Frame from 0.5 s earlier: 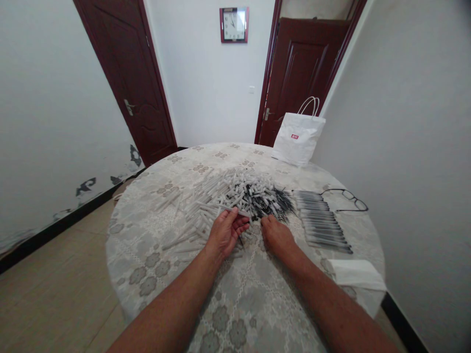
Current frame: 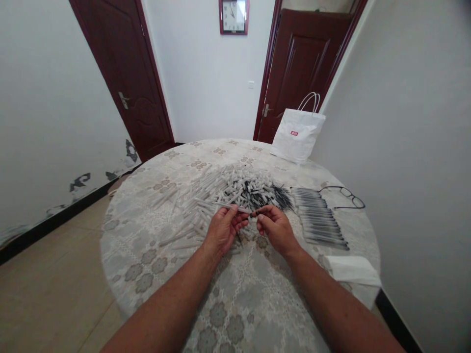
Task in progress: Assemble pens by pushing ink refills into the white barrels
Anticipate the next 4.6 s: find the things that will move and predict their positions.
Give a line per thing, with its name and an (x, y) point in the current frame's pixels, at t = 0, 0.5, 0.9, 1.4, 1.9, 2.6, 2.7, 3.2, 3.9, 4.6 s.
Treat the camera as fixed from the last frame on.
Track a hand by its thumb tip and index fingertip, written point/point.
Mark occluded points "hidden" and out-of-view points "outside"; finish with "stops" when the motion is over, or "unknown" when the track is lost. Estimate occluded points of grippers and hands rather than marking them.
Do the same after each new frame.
left hand: (239, 206)/(237, 209) (242, 207)/(239, 209) (243, 208)/(240, 210) (245, 210)/(242, 212) (244, 210)/(242, 214) (247, 213)/(244, 214) stops
right hand: (260, 216)/(259, 213) (257, 217)/(256, 215) (256, 219)/(256, 215) (258, 216)/(256, 216) (258, 220)/(258, 215) (259, 220)/(257, 225) (260, 218)/(260, 230) (259, 219)/(258, 224) (260, 219)/(258, 225) (259, 218)/(261, 232)

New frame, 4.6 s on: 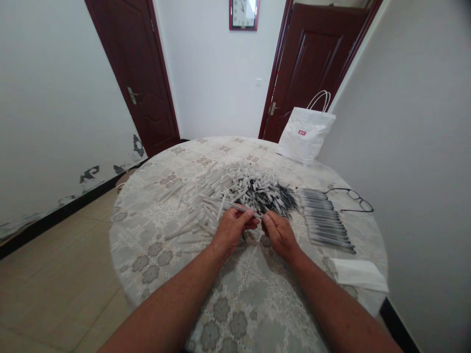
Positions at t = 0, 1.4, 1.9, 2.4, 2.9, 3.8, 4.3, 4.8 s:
white pen barrel: (247, 211) (270, 200) (265, 206) (267, 205) (267, 204) (271, 204) (263, 203) (264, 205)
left hand: (254, 211)/(251, 213) (253, 227)/(258, 222) (257, 225)/(257, 225) (258, 224)/(259, 224) (254, 223)/(255, 223) (251, 204)/(254, 200) (246, 207)/(245, 204) unknown
right hand: (265, 217)/(266, 230) (290, 203)/(287, 202) (282, 208)/(278, 206) (282, 207)/(278, 205) (283, 207)/(281, 205) (292, 205)/(288, 203) (285, 208)/(281, 205) (284, 209)/(280, 206)

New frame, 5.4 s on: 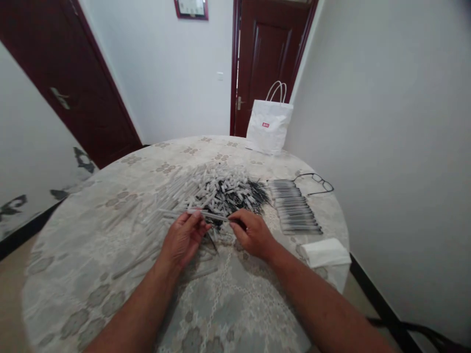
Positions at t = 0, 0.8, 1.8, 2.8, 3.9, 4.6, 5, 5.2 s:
white pen barrel: (210, 215) (208, 218) (215, 217) (253, 213) (297, 228) (305, 235) stops
white pen barrel: (199, 274) (199, 274) (199, 274) (199, 274) (202, 273) (206, 265) stops
left hand: (203, 213)/(201, 212) (203, 212)/(207, 210) (198, 211)/(201, 213) (224, 224)/(223, 219) (197, 275)/(204, 266) (201, 268)/(202, 269) (199, 267)/(204, 264) (199, 268)/(203, 262)
right hand: (233, 225)/(229, 221) (228, 229)/(224, 226) (233, 224)/(229, 222) (267, 215)/(264, 215) (299, 217)/(295, 217) (224, 251)/(225, 250) (219, 247)/(221, 244) (217, 246)/(219, 243)

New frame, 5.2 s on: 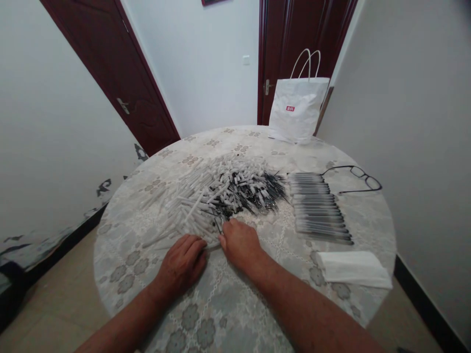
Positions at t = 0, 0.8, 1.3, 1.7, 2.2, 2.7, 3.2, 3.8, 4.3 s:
white pen barrel: (208, 249) (203, 243) (192, 203) (200, 207) (202, 207) (203, 207) (202, 207) (204, 208) (207, 211)
thin black ink refill: (220, 229) (243, 213) (259, 201) (259, 197) (249, 212) (246, 212) (247, 212) (246, 216) (230, 214)
left hand: (203, 252)/(207, 248) (203, 242)/(208, 239) (201, 210)/(202, 197) (203, 204)/(207, 205) (204, 206)/(205, 206) (207, 207)/(208, 206) (206, 206)/(207, 206) (206, 207)/(208, 207) (210, 210)/(211, 210)

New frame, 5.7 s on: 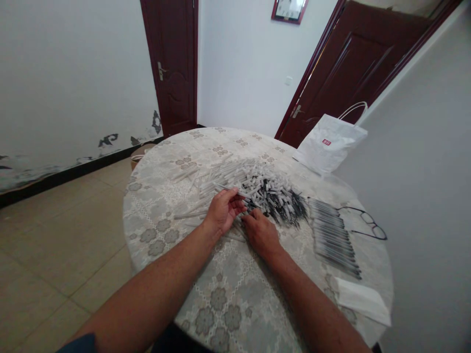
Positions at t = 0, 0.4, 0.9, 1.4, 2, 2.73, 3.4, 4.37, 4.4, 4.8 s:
white pen barrel: (234, 196) (239, 196) (253, 203) (253, 203) (253, 204) (254, 205) stops
small black pen tip: hidden (249, 216) (269, 212) (268, 212) (268, 213) (270, 215) (271, 214) hidden hidden hidden
left hand: (239, 190)/(238, 193) (241, 192)/(239, 195) (255, 202)/(253, 202) (256, 203)/(254, 202) (259, 205)/(257, 204) stops
right hand: (246, 222)/(244, 223) (253, 219)/(251, 218) (271, 214)/(271, 212) (271, 216)/(271, 212) (272, 216)/(269, 214) (275, 214)/(270, 226) (274, 215)/(270, 217) (276, 216)/(272, 227) stops

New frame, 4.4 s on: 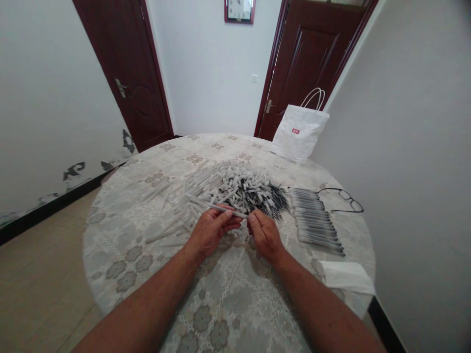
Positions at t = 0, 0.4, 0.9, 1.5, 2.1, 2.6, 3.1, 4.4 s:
white pen barrel: (229, 212) (229, 211) (231, 211) (235, 209) (235, 209) (235, 209) (238, 212) (252, 198)
right hand: (251, 217)/(250, 228) (251, 217)/(250, 226) (253, 215)/(251, 222) (260, 207)/(257, 225) (258, 209)/(256, 222) (258, 208)/(257, 223) (253, 216)/(249, 213) (265, 211)/(263, 208)

